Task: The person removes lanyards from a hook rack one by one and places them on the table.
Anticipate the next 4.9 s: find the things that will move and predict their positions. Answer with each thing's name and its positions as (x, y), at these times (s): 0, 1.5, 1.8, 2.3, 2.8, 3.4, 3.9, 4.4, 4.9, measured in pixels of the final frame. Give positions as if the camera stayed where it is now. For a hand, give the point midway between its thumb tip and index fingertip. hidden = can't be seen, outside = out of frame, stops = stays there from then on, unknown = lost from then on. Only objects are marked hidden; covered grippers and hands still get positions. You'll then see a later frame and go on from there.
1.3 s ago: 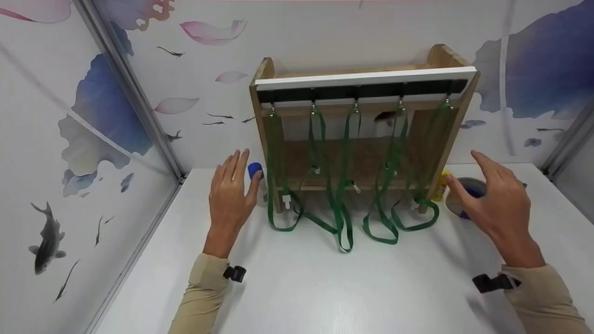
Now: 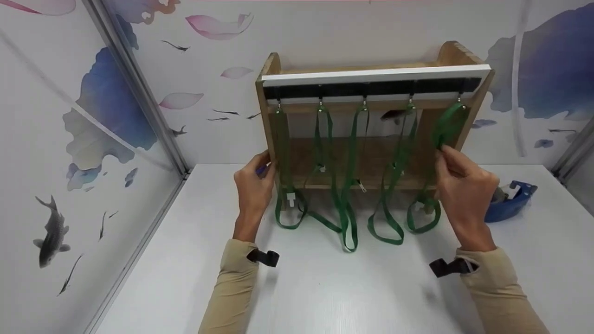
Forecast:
green lanyard: (434, 167) (440, 213) (429, 240) (429, 245) (455, 247) (457, 235) stops
right hand: (443, 151) (452, 187) (428, 211) (423, 226) (447, 226) (448, 206) (405, 172) (393, 172) (400, 171)

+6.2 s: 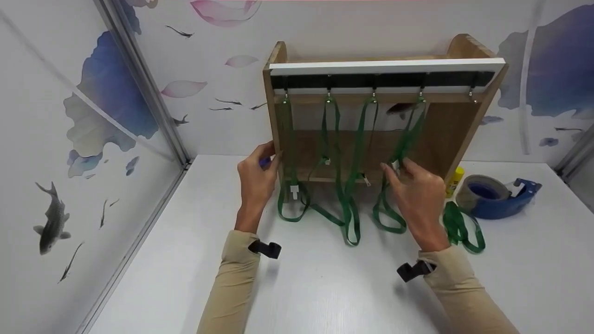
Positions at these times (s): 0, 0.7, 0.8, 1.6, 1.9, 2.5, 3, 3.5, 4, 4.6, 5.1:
green lanyard: (397, 165) (399, 167) (399, 167) (405, 168) (405, 167) (414, 163) (404, 197) (405, 199) (410, 203) (413, 236) (412, 241)
right hand: (393, 169) (399, 170) (401, 171) (406, 169) (406, 167) (421, 160) (420, 164) (422, 162) (421, 178) (406, 215) (402, 217)

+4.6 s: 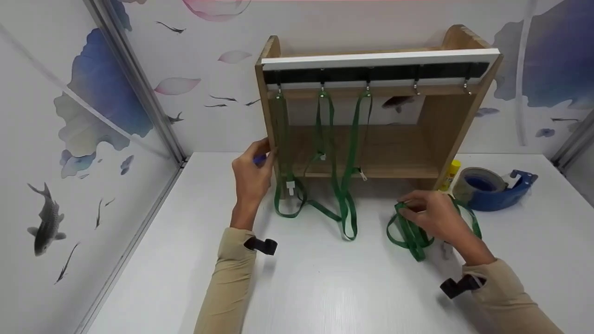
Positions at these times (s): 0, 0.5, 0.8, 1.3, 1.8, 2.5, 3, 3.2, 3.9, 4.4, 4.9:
green lanyard: (408, 230) (408, 235) (407, 230) (405, 215) (418, 223) stops
green lanyard: (350, 168) (350, 168) (350, 168) (350, 168) (350, 168) (350, 168) (353, 171) (353, 170) (358, 169) (370, 210) (366, 205)
right hand: (403, 209) (399, 210) (400, 224) (404, 214) (395, 197) (356, 172) (354, 175) (355, 175) (367, 176) (374, 186) (380, 187)

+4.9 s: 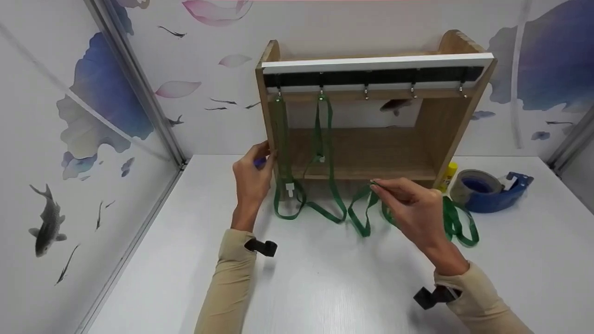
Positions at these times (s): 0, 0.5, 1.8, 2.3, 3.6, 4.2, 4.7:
green lanyard: (365, 206) (371, 201) (377, 244) (372, 238) (367, 232) stops
left hand: (279, 149) (279, 149) (279, 149) (279, 149) (280, 149) (301, 149) (333, 154)
right hand: (378, 188) (378, 188) (375, 203) (372, 203) (455, 154) (446, 153) (446, 154)

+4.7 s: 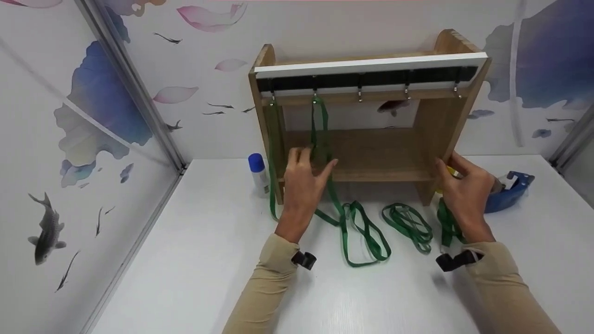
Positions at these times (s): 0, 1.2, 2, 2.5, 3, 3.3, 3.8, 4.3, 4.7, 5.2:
green lanyard: (323, 163) (322, 164) (334, 197) (319, 185) (307, 192) (302, 205) (306, 227) (308, 224) (312, 220) (315, 219)
left hand: (329, 156) (330, 163) (348, 165) (332, 163) (316, 165) (313, 176) (320, 196) (326, 206) (326, 205) (326, 216)

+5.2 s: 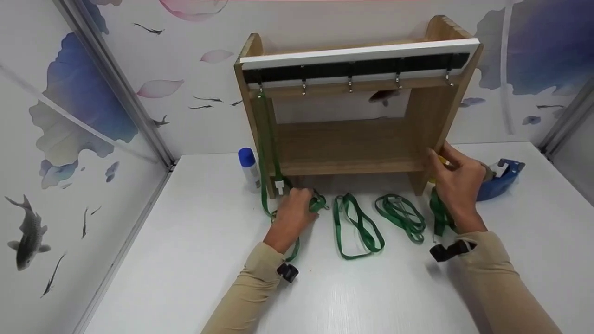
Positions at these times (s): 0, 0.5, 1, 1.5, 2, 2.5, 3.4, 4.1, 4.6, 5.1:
green lanyard: (308, 213) (309, 213) (304, 220) (297, 219) stops
green lanyard: (269, 157) (269, 157) (269, 157) (269, 157) (269, 157) (269, 157) (269, 155) (262, 156) (260, 169) (244, 180)
left hand: (319, 209) (314, 213) (311, 211) (302, 202) (292, 167) (274, 150) (274, 155) (243, 131) (249, 134) (232, 157)

